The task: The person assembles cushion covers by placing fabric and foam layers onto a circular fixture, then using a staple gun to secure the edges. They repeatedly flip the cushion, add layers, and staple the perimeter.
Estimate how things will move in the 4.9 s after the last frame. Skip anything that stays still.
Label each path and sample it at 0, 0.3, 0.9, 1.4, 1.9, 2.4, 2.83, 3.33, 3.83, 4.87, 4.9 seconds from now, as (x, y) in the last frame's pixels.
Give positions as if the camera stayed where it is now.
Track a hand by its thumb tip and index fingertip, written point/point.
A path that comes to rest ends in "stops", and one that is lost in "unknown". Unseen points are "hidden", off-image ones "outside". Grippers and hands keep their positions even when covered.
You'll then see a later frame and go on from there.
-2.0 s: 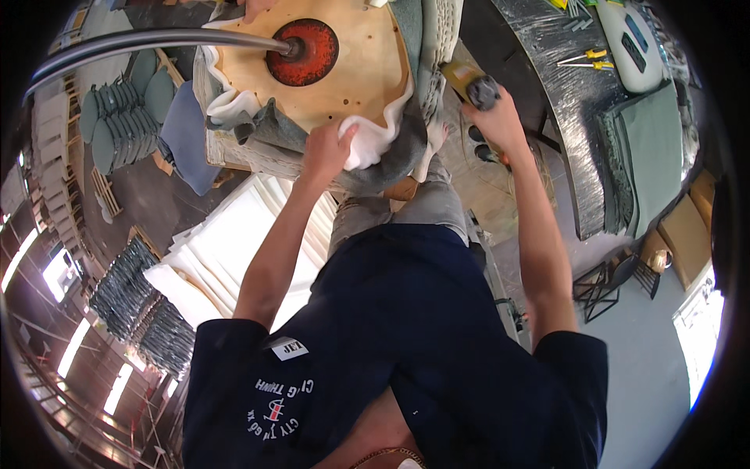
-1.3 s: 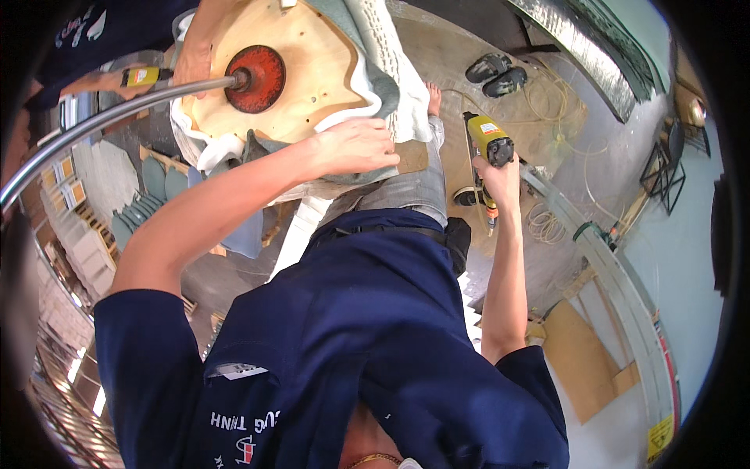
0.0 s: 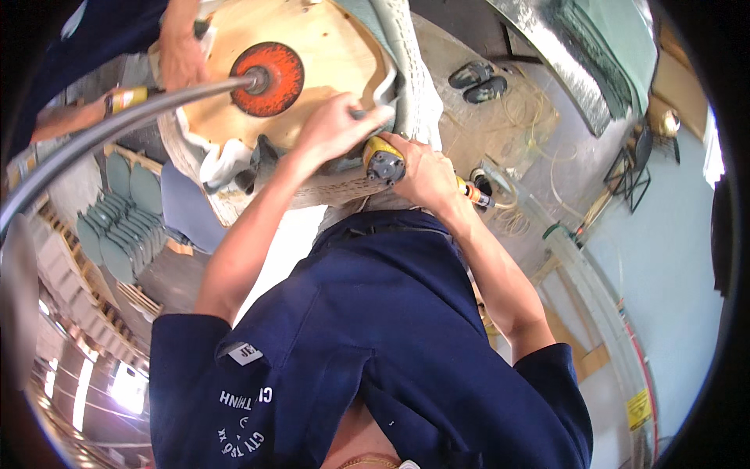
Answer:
yellow pneumatic staple gun: (386, 161) (420, 159) (405, 139) (431, 137) (407, 121) (395, 96) (412, 70) outside outside (380, 16) (380, 16)
left hand: (386, 118)/(352, 126) (371, 125)/(357, 117) (362, 126)/(353, 134) (367, 125)/(362, 129) (365, 125)/(362, 128) (368, 121)/(364, 127) (356, 113)/(343, 105) (424, 21)/outside (417, 43)/(380, 20) (425, 78)/(383, 59) (425, 81)/(382, 63)
right hand: (391, 173)/(385, 138) (430, 173)/(408, 131) (416, 150)/(382, 119) (444, 148)/(405, 115) (416, 130)/(375, 109) (413, 108)/(369, 88) (433, 93)/(424, 71) outside outside (393, 39)/(405, 23) (394, 40)/(406, 25)

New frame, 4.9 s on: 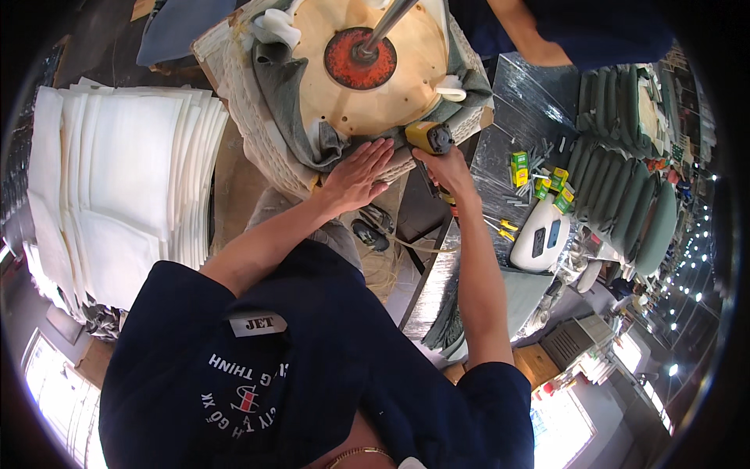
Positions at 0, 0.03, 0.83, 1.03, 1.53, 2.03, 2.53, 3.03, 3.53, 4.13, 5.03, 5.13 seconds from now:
yellow pneumatic staple gun: (430, 141) (429, 141) (416, 150) (408, 150) (333, 190) (370, 193) (413, 165) (420, 174) (445, 161) (389, 176) (429, 181) (432, 171)
strip of metal staples: hidden hidden hidden hidden hidden hidden (540, 217) (511, 203) (520, 222) hidden hidden hidden
left hand: (387, 186)/(393, 150) (384, 187)/(389, 150) (367, 193)/(372, 156) (360, 194)/(369, 159) (344, 220)/(346, 208) (364, 215)/(375, 203) (423, 158)/(416, 170) (425, 172)/(419, 184) (441, 163)/(432, 177) (380, 175)/(374, 194) (406, 228)/(400, 213) (406, 202)/(404, 173)
right hand: (414, 154)/(426, 159) (413, 155)/(425, 160) (398, 163)/(406, 174) (392, 164)/(399, 176) (354, 208)/(357, 191) (383, 226)/(411, 197) (467, 199)/(454, 202) (495, 194)/(497, 210) (467, 208)/(469, 199) (423, 241)/(425, 219) (421, 192)/(431, 186) (423, 180)/(436, 174)

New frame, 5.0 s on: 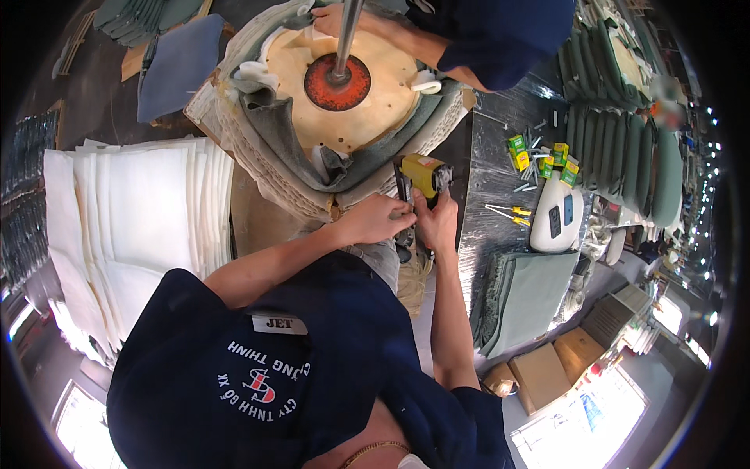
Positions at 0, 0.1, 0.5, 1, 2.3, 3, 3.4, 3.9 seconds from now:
yellow pneumatic staple gun: (423, 179) (424, 170) (426, 156) (411, 151) (400, 186) (403, 214) (380, 213) (386, 210)
left hand: (411, 228)/(404, 216) (406, 204)/(398, 178) (395, 194)/(390, 158) (379, 205)/(379, 167) (305, 149)/(306, 135) (388, 184)/(385, 164) (378, 168)/(375, 158) (388, 172)/(392, 164)
right hand: (417, 191)/(427, 184) (418, 180)/(429, 172) (415, 167)/(428, 161) (404, 163)/(418, 155) (385, 197)/(402, 193) (388, 213)/(408, 221) (365, 213)/(378, 214) (371, 206)/(384, 209)

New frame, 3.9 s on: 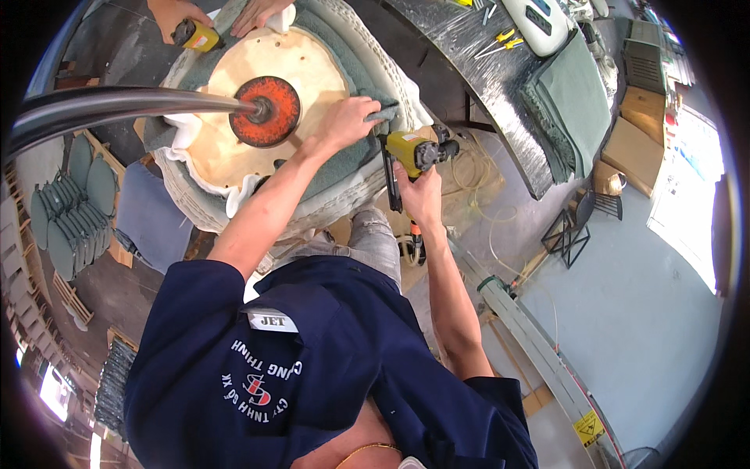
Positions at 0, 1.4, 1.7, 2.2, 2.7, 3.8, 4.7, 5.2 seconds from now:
yellow pneumatic staple gun: (410, 155) (408, 165) (392, 153) (393, 137) (372, 152) (305, 194) (494, 101) (498, 92)
plywood seat cushion with gray-green cover: (275, 115) (273, 116) (268, 120) (267, 120) (266, 120) (264, 126) outside outside
left hand: (380, 122)/(375, 112) (354, 152)/(350, 131) (366, 197)/(359, 157) (360, 196)/(352, 152) (348, 207)/(335, 162) (263, 196)/(248, 173) (285, 224)/(250, 229) (360, 227)/(307, 214)
right hand: (397, 164)/(408, 154) (389, 173)/(389, 169) (379, 170)/(389, 166) (384, 150)/(394, 156) (361, 168)/(379, 178) (306, 207)/(322, 191) (480, 113)/(492, 106) (537, 78)/(545, 84)

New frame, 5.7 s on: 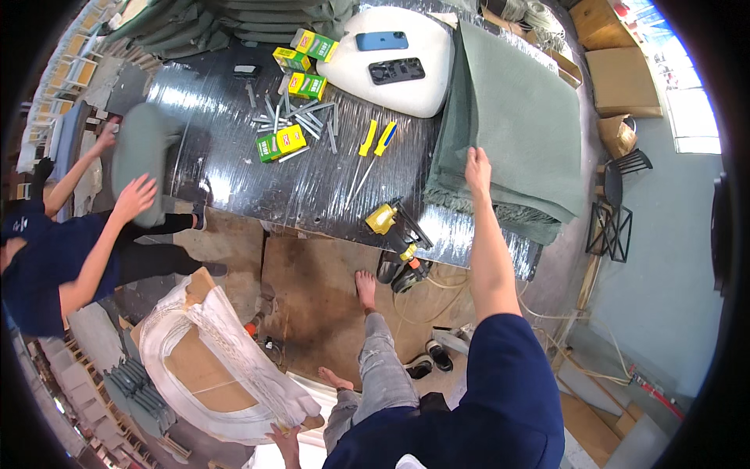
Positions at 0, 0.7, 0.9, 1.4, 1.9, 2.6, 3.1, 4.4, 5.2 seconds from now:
gray-green fabric sheet: (521, 117) (251, 416) (263, 446) (237, 460) outside (205, 463) (116, 466) (210, 375) (216, 382)
left hand: (299, 427)/(271, 423) (257, 449)/(249, 436) (270, 463)/(262, 455) (227, 463)/(217, 461) outside outside/(157, 468) unknown
right hand: (470, 148)/(470, 156) outside/(260, 466) outside/(224, 467) outside/(231, 460) outside (213, 402)/(208, 394) unknown

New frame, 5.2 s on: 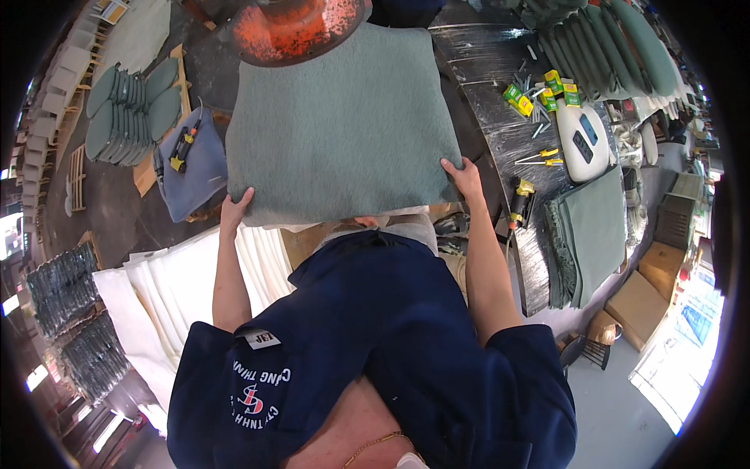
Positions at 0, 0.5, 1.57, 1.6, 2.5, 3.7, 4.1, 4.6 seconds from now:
gray-green fabric sheet: (342, 131) (344, 133) (344, 134) (343, 133) (314, 141) stops
plywood seat board with white foam: hidden hidden hidden hidden (252, 384) (253, 380) (239, 385) (218, 430)
left hand: (252, 189)/(240, 191) (251, 191)/(246, 195) (251, 212)/(247, 220) (250, 218)/(248, 226) (321, 331)/(320, 327) (267, 345)/(270, 348) (255, 381)/(260, 383) outside
right hand: (442, 163)/(456, 159) (445, 168)/(451, 167) (472, 169)/(478, 169) (474, 171)/(480, 171) (418, 208)/(418, 202) (342, 250)/(344, 238) (340, 266)/(340, 257) (218, 336)/(232, 335)

